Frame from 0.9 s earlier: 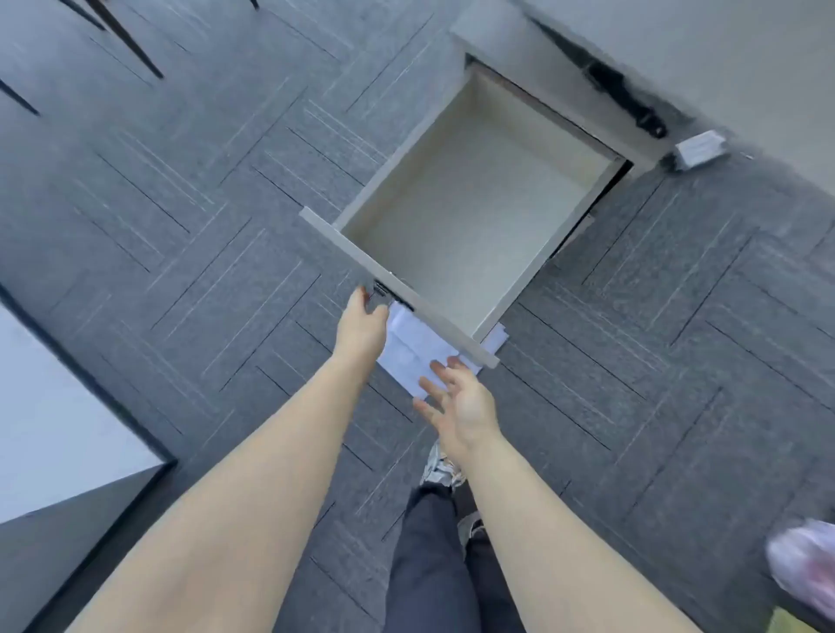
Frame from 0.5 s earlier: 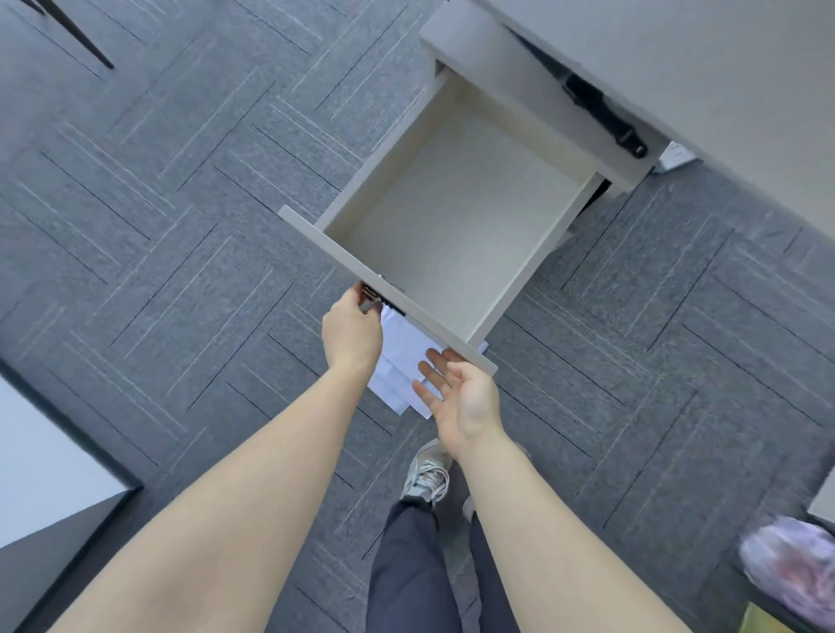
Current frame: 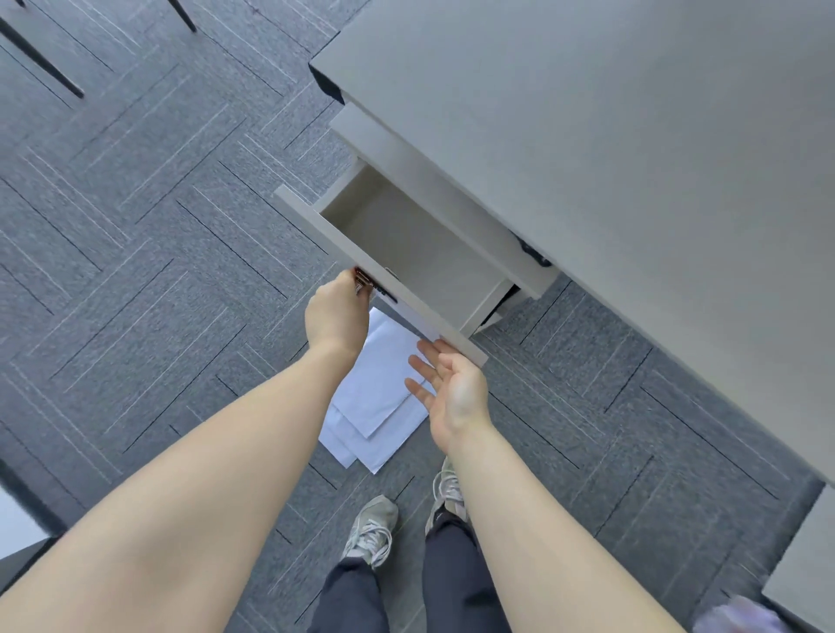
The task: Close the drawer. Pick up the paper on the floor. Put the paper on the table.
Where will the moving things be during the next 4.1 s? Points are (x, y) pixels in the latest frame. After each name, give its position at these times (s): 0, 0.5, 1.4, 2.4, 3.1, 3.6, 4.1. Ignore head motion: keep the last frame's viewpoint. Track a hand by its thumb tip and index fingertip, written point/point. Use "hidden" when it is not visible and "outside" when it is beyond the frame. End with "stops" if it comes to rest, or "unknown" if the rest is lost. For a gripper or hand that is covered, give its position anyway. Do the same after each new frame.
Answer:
light grey drawer with lock: (398, 261) (435, 248) stops
stack of white paper sheets: (378, 389) (378, 389) (378, 389) (370, 386) (365, 325) outside outside
left hand: (363, 283)/(356, 285) (413, 226)/(401, 228) (353, 263)/(341, 289) (349, 372)/(336, 370) (315, 367)/(313, 355) outside outside
right hand: (442, 361)/(433, 342) (485, 297)/(481, 279) (425, 310)/(429, 303) (385, 394)/(390, 406) (354, 379)/(361, 381) outside outside

